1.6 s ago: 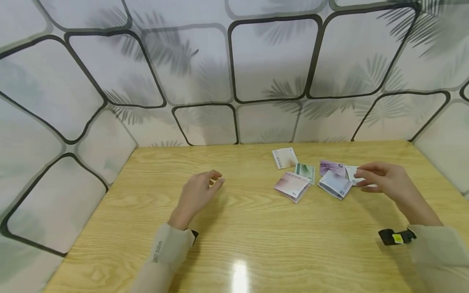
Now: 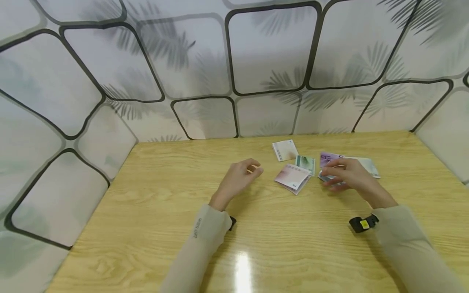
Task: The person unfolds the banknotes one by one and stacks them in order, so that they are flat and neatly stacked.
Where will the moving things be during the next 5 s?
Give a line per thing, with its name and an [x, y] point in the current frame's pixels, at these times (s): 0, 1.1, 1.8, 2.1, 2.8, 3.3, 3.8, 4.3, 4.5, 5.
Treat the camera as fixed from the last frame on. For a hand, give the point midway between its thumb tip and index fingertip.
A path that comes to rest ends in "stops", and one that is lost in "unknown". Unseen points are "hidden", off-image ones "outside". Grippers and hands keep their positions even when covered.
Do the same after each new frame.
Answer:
pink 100 banknote: [293, 178] [293, 178] [293, 178] [294, 179] [293, 180] [287, 173] [283, 167] [283, 167] [283, 168] [282, 173]
left hand: [261, 167] [276, 166] [283, 167] [285, 169] [289, 169] [271, 158] [261, 158] [258, 162] [256, 164] [254, 169]
right hand: [323, 169] [312, 172] [309, 171] [308, 172] [303, 170] [308, 166] [306, 167] [309, 166] [309, 167] [309, 173]

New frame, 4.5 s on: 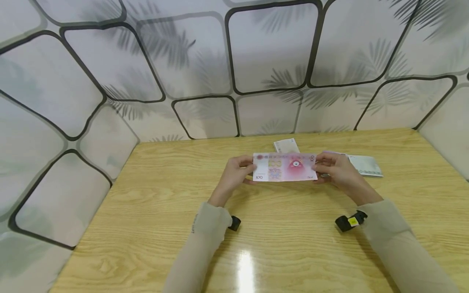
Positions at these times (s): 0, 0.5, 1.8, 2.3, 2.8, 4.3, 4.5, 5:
pink 100 banknote: [284, 167] [284, 172] [278, 193] [277, 197] [275, 203] [265, 201] stops
left hand: [257, 163] [256, 168] [247, 185] [247, 189] [247, 195] [256, 175] [270, 171] [301, 166]
right hand: [310, 165] [311, 172] [307, 191] [305, 194] [302, 198] [350, 171] [362, 169] [384, 165]

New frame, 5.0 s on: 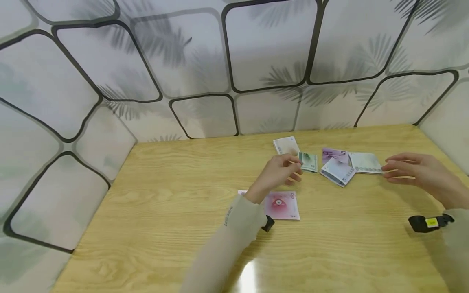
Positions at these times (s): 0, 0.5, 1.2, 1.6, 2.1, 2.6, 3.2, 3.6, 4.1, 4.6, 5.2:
pale green 50 banknote: [365, 163] [365, 163] [365, 163] [365, 163] [365, 163] [365, 163] [370, 160] [375, 153] [367, 151] [356, 155] [342, 157]
left hand: [301, 164] [329, 163] [348, 160] [353, 154] [352, 157] [352, 163] [354, 162] [354, 155] [350, 149] [342, 154] [332, 157]
right hand: [385, 162] [394, 161] [390, 155] [389, 155] [392, 155] [386, 154] [379, 157] [385, 151] [376, 150] [362, 153] [347, 155]

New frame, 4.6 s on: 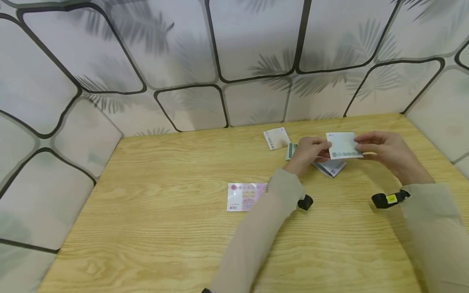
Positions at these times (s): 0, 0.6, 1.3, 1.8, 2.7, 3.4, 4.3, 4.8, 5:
pale green 50 banknote: [343, 146] [330, 148] [329, 147] [323, 147] [311, 169] [305, 161] [290, 150] [287, 155] [284, 154]
left hand: [332, 145] [321, 148] [321, 148] [305, 148] [300, 150] [292, 139] [262, 139] [261, 145] [257, 147]
right hand: [351, 144] [337, 146] [332, 143] [337, 142] [319, 156] [314, 167] [308, 157] [310, 150] [310, 154]

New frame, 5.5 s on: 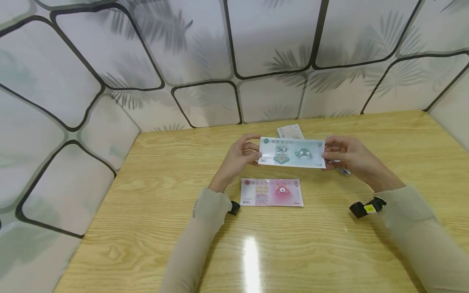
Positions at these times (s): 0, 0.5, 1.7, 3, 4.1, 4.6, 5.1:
pink 100 banknote: [272, 192] [272, 192] [272, 192] [272, 192] [272, 192] [251, 199] [253, 200]
pale green 50 banknote: [292, 152] [288, 154] [280, 167] [273, 181] [272, 190] stops
left hand: [261, 145] [258, 150] [249, 161] [245, 174] [246, 181] [247, 180] [244, 185]
right hand: [320, 152] [314, 147] [306, 158] [300, 173] [299, 181] stops

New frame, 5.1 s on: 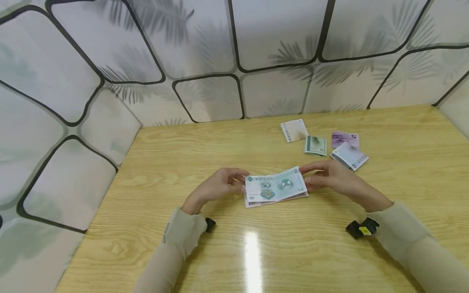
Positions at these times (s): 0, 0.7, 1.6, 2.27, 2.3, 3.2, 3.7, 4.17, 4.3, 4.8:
left hand: [247, 182] [245, 184] [262, 158] [272, 146] [272, 146] [273, 135] [273, 131] [277, 131] stops
right hand: [302, 175] [302, 178] [354, 147] [363, 141] [362, 141] [337, 124] [324, 119] [311, 119] [310, 120] [305, 124]

